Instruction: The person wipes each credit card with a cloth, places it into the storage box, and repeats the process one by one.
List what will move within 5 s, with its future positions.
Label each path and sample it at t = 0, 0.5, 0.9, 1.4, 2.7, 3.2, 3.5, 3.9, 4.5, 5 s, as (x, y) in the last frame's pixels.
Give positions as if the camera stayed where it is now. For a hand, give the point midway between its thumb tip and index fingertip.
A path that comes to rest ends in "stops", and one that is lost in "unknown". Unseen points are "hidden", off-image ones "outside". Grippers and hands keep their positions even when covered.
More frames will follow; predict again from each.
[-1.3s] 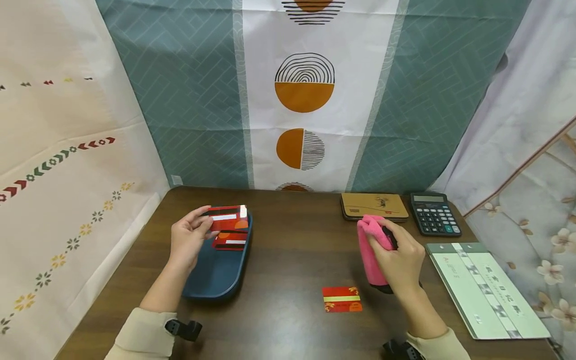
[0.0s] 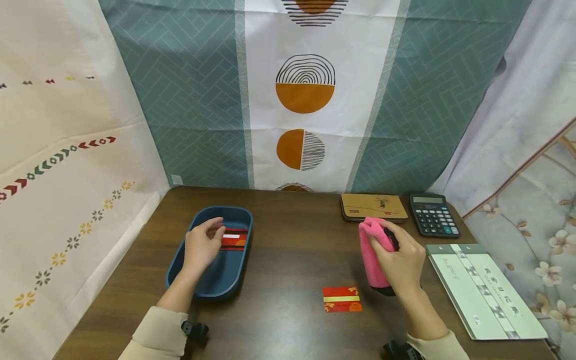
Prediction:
red credit card: (342, 299) (342, 299) (342, 299) (342, 299) (322, 288) (311, 258) (311, 245) (320, 236) (320, 240) (335, 239)
pink and black cloth: (376, 255) (380, 256) (380, 256) (381, 257) (381, 257) (375, 257) (370, 255) (355, 254) (340, 255) (335, 257)
left hand: (221, 224) (271, 236) (304, 256) (326, 280) (313, 287) (300, 256) (299, 243) (304, 232) (316, 235) (319, 237)
right hand: (372, 228) (376, 229) (378, 230) (379, 229) (379, 231) (372, 230) (366, 228) (348, 229) (334, 234) (330, 236)

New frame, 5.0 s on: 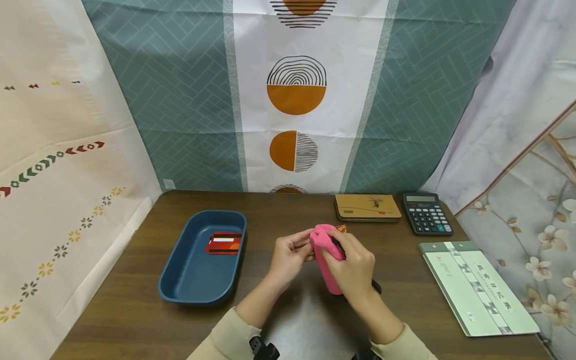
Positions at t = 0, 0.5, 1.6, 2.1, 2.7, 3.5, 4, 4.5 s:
red credit card: (328, 240) (329, 240) (314, 244) (312, 243) (309, 236) (302, 230) (303, 237) (311, 239)
pink and black cloth: (328, 258) (328, 258) (351, 255) (348, 257) (353, 253) (354, 254) (340, 257) (339, 255)
left hand: (313, 238) (313, 240) (297, 239) (296, 240) (292, 234) (288, 236) (289, 235) (296, 237)
right hand: (324, 237) (322, 238) (343, 233) (343, 234) (348, 227) (349, 227) (333, 232) (329, 234)

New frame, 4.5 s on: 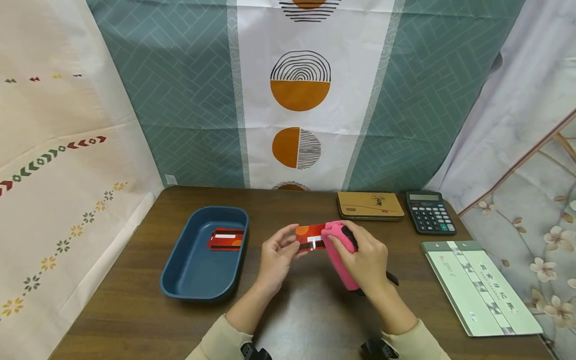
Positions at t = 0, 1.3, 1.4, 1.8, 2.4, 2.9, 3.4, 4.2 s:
red credit card: (314, 237) (325, 238) (325, 234) (318, 232) (320, 240) (292, 235) (237, 213) (227, 236)
pink and black cloth: (342, 254) (334, 253) (329, 257) (348, 251) (333, 254) (347, 252) (358, 252) (362, 255)
left hand: (298, 235) (312, 236) (309, 234) (304, 233) (308, 238) (274, 230) (220, 210) (212, 230)
right hand: (332, 232) (323, 235) (319, 240) (335, 229) (326, 230) (341, 226) (353, 226) (357, 227)

